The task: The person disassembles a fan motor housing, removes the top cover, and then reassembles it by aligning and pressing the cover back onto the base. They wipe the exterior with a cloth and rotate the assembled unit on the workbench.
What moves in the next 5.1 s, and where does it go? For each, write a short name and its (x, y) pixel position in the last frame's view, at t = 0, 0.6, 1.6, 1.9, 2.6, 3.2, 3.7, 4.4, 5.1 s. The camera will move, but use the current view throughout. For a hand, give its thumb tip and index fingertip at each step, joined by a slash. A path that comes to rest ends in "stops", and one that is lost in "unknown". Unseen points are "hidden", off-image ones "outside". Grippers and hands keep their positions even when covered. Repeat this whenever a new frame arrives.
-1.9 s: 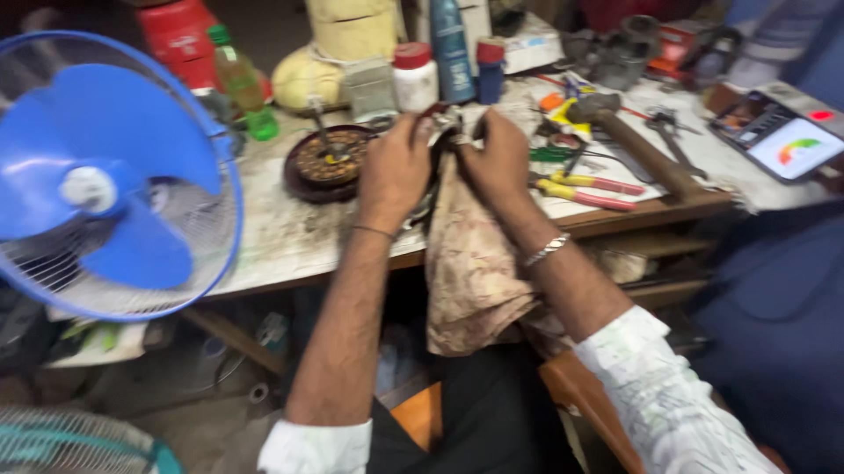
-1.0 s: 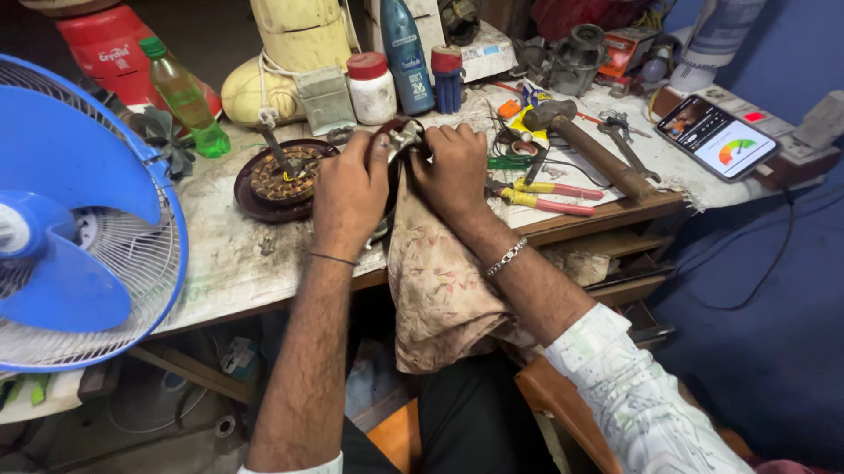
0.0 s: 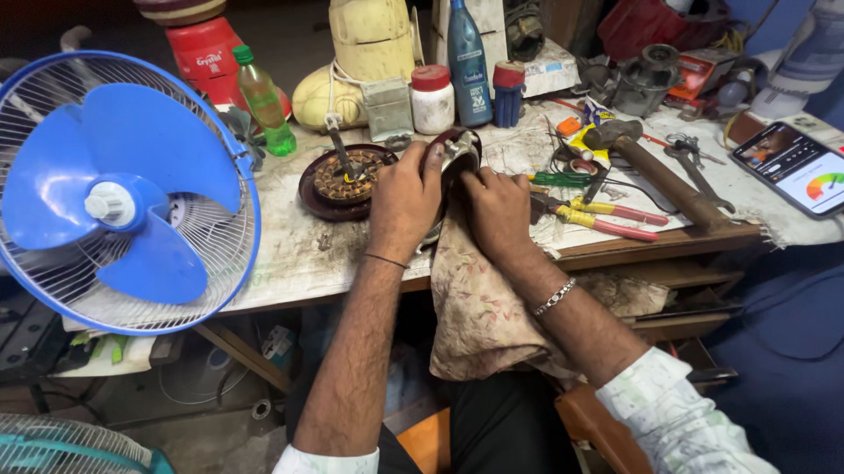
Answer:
stained beige cloth: (483, 303) (478, 328) (572, 305) (600, 333) (647, 377) (568, 369) stops
folded brown sandpaper: (538, 207) (538, 207) (538, 207) (538, 207) (538, 207) (519, 201) (500, 188) hidden hidden
left hand: (438, 150)/(432, 155) (436, 146)/(430, 152) (424, 152)/(420, 154) (424, 156)/(422, 159) (420, 159)/(420, 155) (428, 165)/(415, 154) (433, 166)/(418, 156) (436, 160)/(417, 160) (422, 164)/(405, 157)
right hand: (465, 194)/(463, 175) (429, 253)/(426, 232) (681, 211)/(679, 203) unknown

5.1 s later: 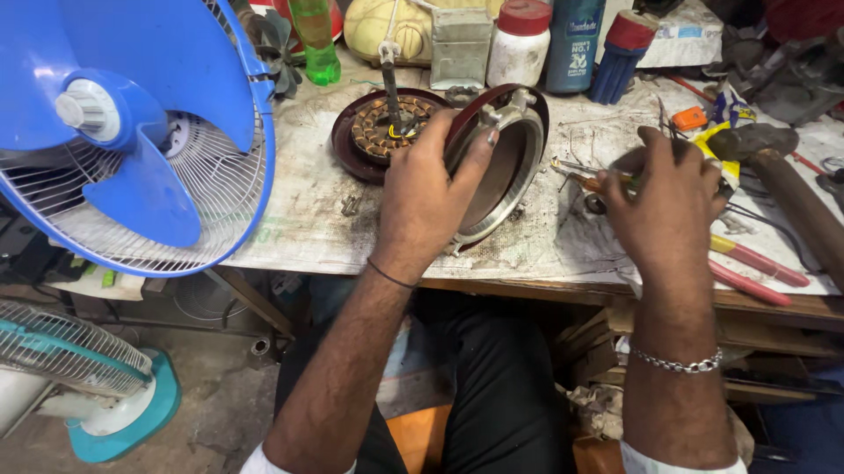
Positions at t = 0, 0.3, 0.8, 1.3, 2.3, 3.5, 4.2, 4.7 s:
maroon motor cover: (498, 166) (498, 169) (611, 180) (730, 115) outside (501, 151) (492, 163) (497, 166)
motor base with copper stator and shaft: (393, 134) (393, 134) (393, 134) (399, 136) (407, 140) (490, 262) stops
left hand: (493, 134)/(472, 118) (498, 156)/(468, 132) (564, 197)/(569, 157) (600, 57)/outside (381, 70)/(380, 63) (430, 107)/(450, 99) (395, 145)/(420, 136) (396, 153)/(435, 141)
right hand: (601, 178)/(642, 133) (592, 179)/(618, 134) (622, 219)/(609, 143) (763, 196)/(675, 129) outside/(843, 145) (500, 215)/(575, 111) (498, 223)/(568, 127) (505, 223)/(569, 133)

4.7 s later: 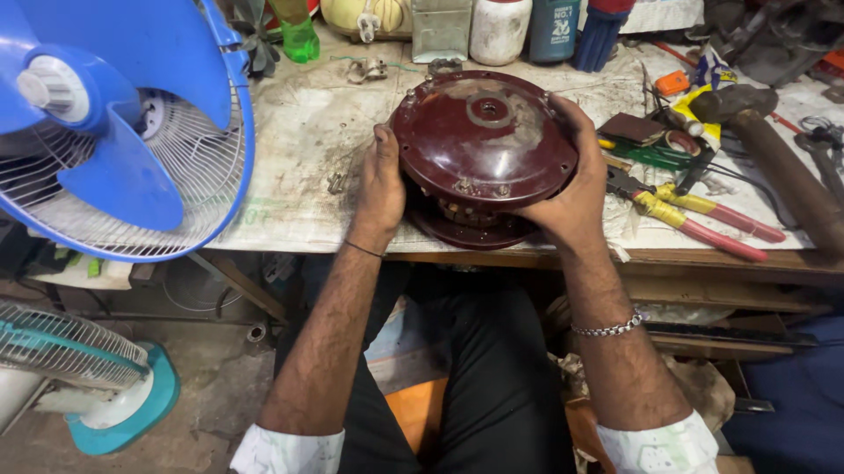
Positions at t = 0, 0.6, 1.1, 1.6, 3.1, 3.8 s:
maroon motor cover: (483, 140) (483, 144) (476, 150) (467, 166) (459, 174) (457, 177)
left hand: (380, 129)/(420, 117) (383, 129)/(413, 120) (375, 130)/(408, 127) (366, 129)/(407, 126) (377, 129)/(395, 133) (399, 138)/(388, 132)
right hand: (492, 196)/(553, 102) (505, 207)/(548, 97) (554, 198)/(562, 105) (546, 210)/(546, 129) (534, 218)/(540, 148) (530, 220)/(535, 150)

